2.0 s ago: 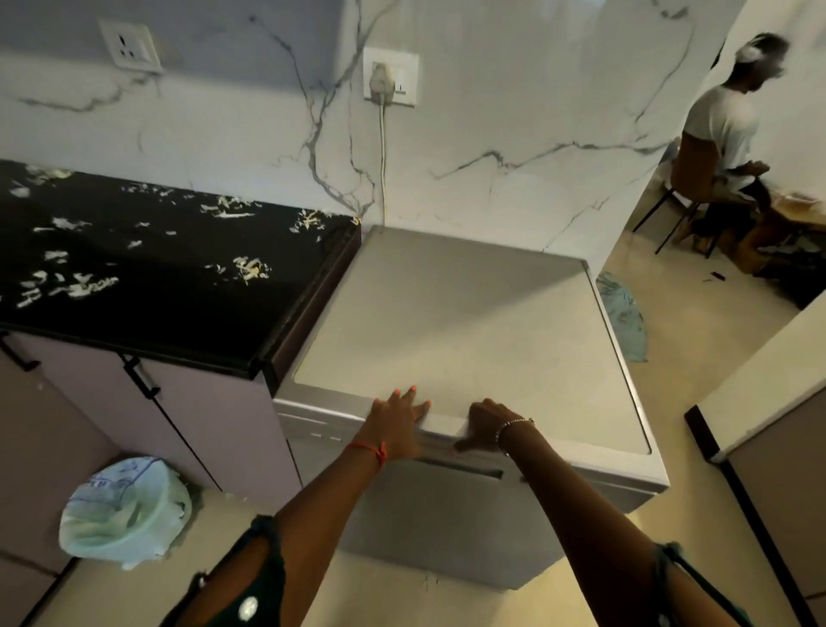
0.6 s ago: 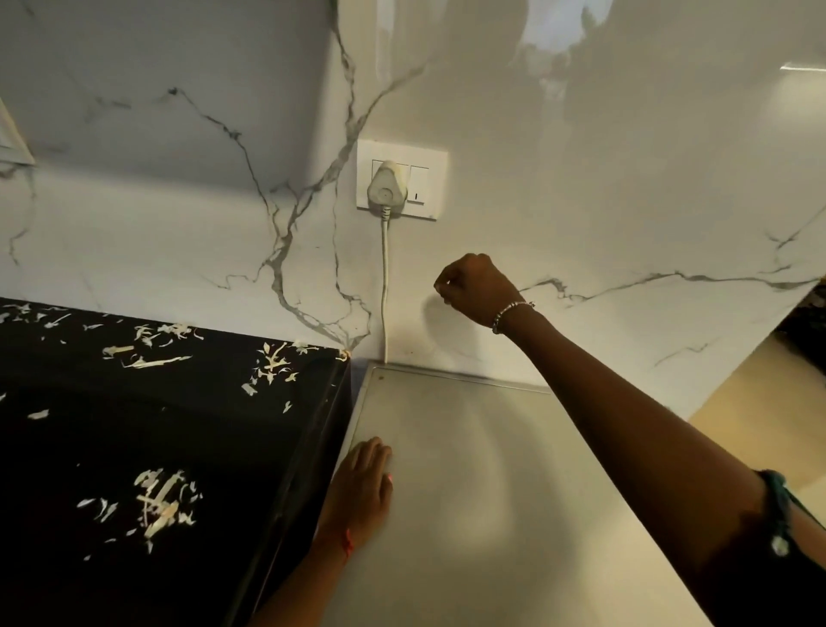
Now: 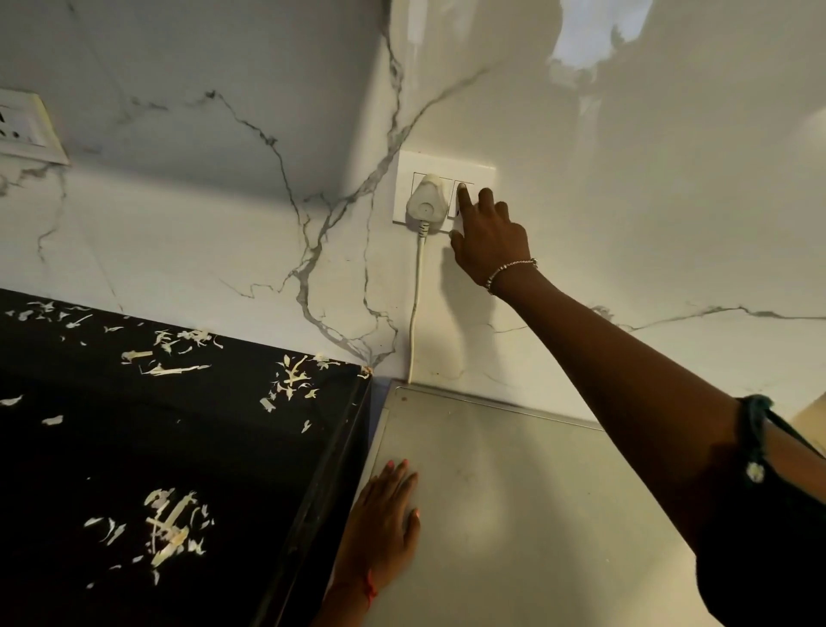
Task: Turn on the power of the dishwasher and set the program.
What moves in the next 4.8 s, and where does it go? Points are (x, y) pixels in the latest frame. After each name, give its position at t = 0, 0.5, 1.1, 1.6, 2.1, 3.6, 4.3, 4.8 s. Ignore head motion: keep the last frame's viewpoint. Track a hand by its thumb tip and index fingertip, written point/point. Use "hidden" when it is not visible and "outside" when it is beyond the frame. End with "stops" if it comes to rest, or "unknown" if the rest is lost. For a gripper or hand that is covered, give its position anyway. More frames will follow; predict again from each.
left hand: (415, 519)/(416, 487) (418, 506)/(420, 461) (406, 538)/(401, 513) outside outside outside outside outside
right hand: (455, 229)/(463, 179) (434, 292)/(462, 218) (480, 507)/(493, 477) outside outside outside outside outside

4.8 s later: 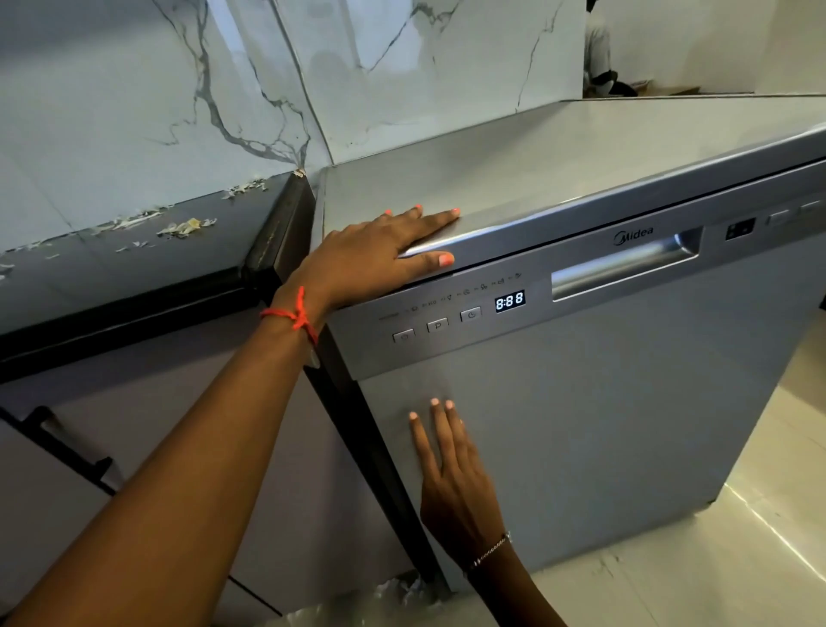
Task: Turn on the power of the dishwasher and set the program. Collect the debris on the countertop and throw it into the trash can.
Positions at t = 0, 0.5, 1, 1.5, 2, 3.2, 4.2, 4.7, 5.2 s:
left hand: (455, 259)/(459, 205) (454, 261)/(458, 202) (450, 263)/(452, 203) (344, 219)/(361, 201) outside (51, 264)/(69, 246) (82, 221)/(91, 229) (90, 231)/(97, 237) (94, 230)/(97, 233)
right hand: (435, 448)/(422, 410) (461, 450)/(436, 393) (459, 428)/(438, 381) (373, 180)/(406, 194) unknown

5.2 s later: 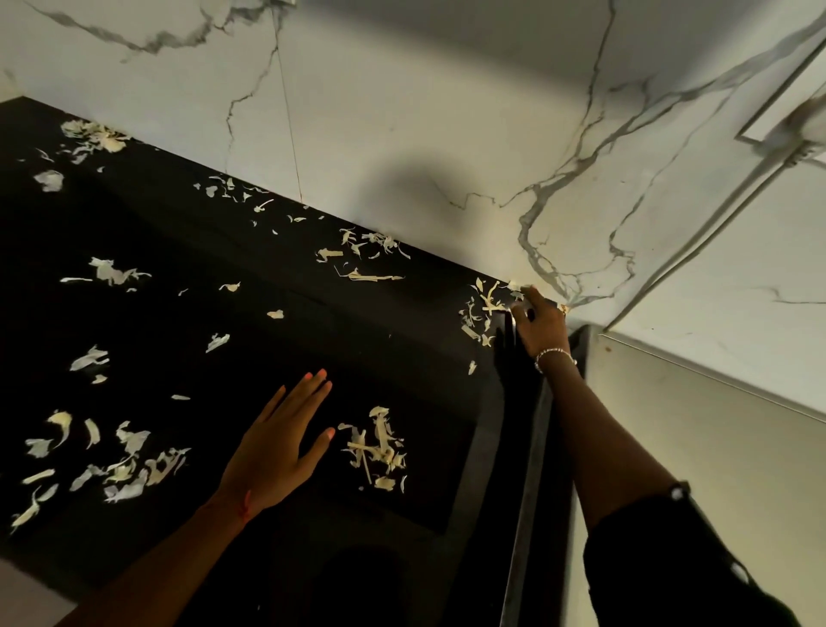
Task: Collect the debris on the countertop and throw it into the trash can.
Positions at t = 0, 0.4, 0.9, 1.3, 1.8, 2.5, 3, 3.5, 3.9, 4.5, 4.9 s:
bunch of pale vegetable peels: (377, 451) (377, 451) (377, 451) (377, 451) (377, 451) (377, 451) (365, 435) (337, 399) (290, 378) (303, 396) (303, 396)
left hand: (333, 427)/(331, 375) (334, 427)/(331, 377) (332, 427)/(329, 375) (333, 427)/(330, 374) (332, 427)/(329, 375) (329, 429)/(328, 373) (321, 421)/(323, 373) (307, 403)/(306, 367) (268, 391)/(268, 359) (265, 300)/(268, 272) (266, 299)/(269, 271)
right hand: (514, 302)/(521, 289) (509, 297)/(514, 287) (502, 289)/(493, 284) (482, 280)/(480, 273) (487, 303)/(502, 293) (385, 351)/(379, 333) (350, 395)/(347, 366) (327, 402)/(371, 374) (289, 384)/(297, 349) (340, 316)/(344, 298) (366, 272)/(366, 278)

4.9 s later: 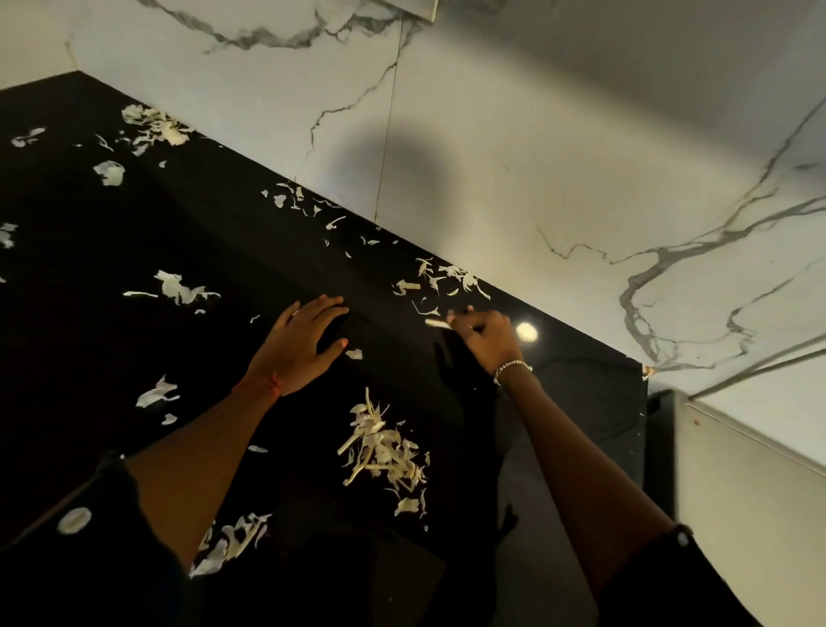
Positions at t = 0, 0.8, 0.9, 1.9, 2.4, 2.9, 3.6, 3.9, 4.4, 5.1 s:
bunch of pale vegetable peels: (386, 455) (386, 455) (386, 455) (386, 455) (386, 455) (380, 435) (356, 425) (352, 414) (321, 406) (285, 391)
left hand: (345, 336)/(348, 302) (346, 338)/(348, 303) (349, 337)/(349, 303) (347, 338)/(348, 304) (345, 335)/(348, 304) (331, 325)/(345, 302) (333, 327)/(341, 302) (321, 330)/(341, 321) (232, 350)/(261, 331) (222, 338)/(246, 319)
right hand: (453, 316)/(448, 319) (449, 282)/(442, 269) (440, 284)/(436, 270) (459, 283)/(461, 274) (388, 334)/(386, 310) (363, 345)/(351, 332) (367, 402)/(382, 362) (379, 398)/(410, 372) (346, 424)/(398, 408) (253, 426)/(314, 395)

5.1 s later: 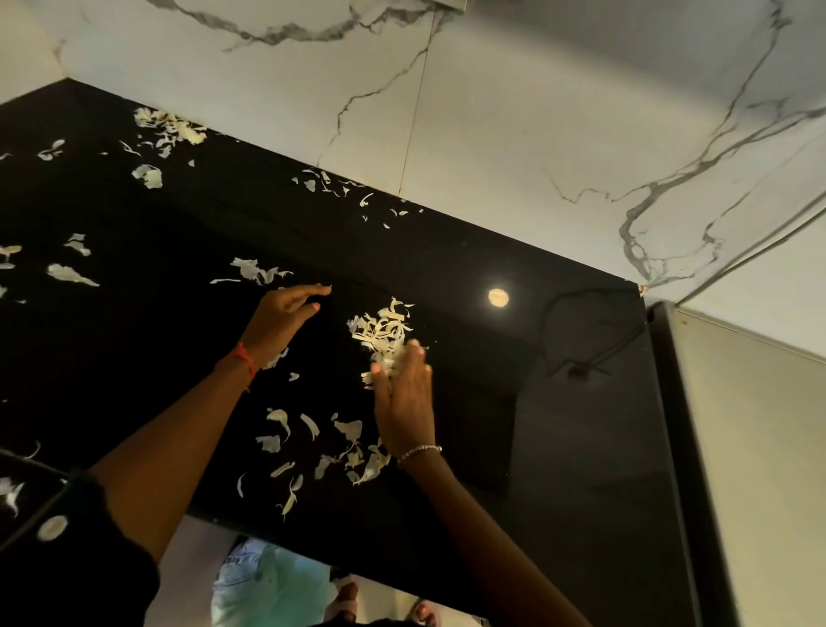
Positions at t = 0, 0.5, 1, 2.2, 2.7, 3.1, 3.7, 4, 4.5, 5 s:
bunch of pale vegetable peels: (383, 339) (370, 350) (369, 356) (360, 375) (337, 398) (341, 400) (321, 406) (314, 419) (324, 419) (310, 414)
left hand: (317, 304)/(331, 286) (318, 305)/(331, 288) (318, 302)/(330, 287) (322, 343)/(329, 321) (259, 361)/(275, 343) (271, 377)/(273, 348) (275, 376)/(275, 348) (257, 373)/(253, 346) (271, 377)/(271, 355) (279, 389)/(278, 363)
right hand: (376, 364)/(409, 337) (385, 313)/(409, 292) (367, 313)/(379, 293) (358, 309)/(342, 305) (325, 347)/(325, 319) (364, 334)/(363, 321) (334, 360)/(351, 330) (280, 365)/(281, 334) (367, 378)/(368, 361) (345, 406)/(363, 375)

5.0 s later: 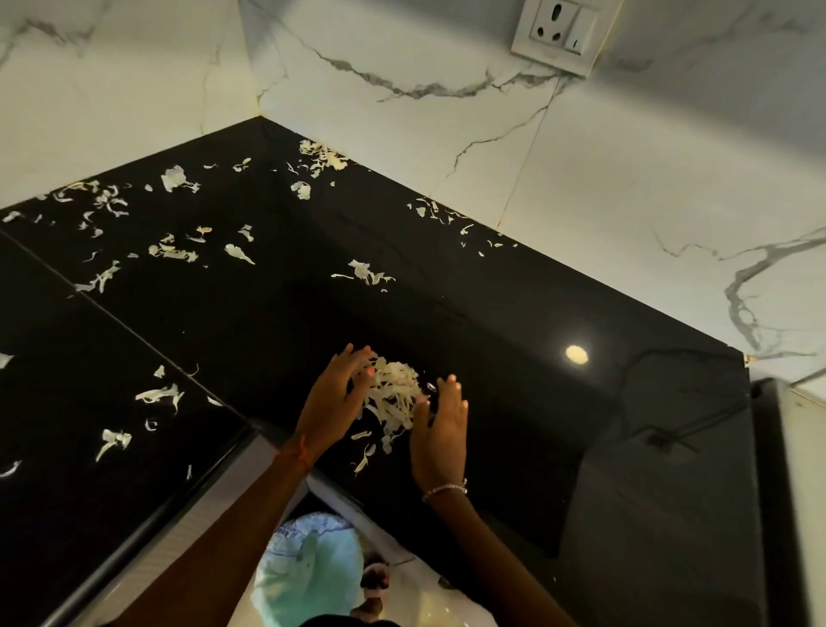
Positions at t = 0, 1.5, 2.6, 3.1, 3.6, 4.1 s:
bunch of pale vegetable peels: (392, 394) (388, 384) (326, 510) (298, 570) (284, 598) (284, 598)
left hand: (372, 366)/(373, 348) (389, 371)/(385, 352) (293, 452)/(307, 435) unknown
right hand: (423, 394)/(441, 373) (401, 372)/(403, 357) (326, 438)/(309, 432) unknown

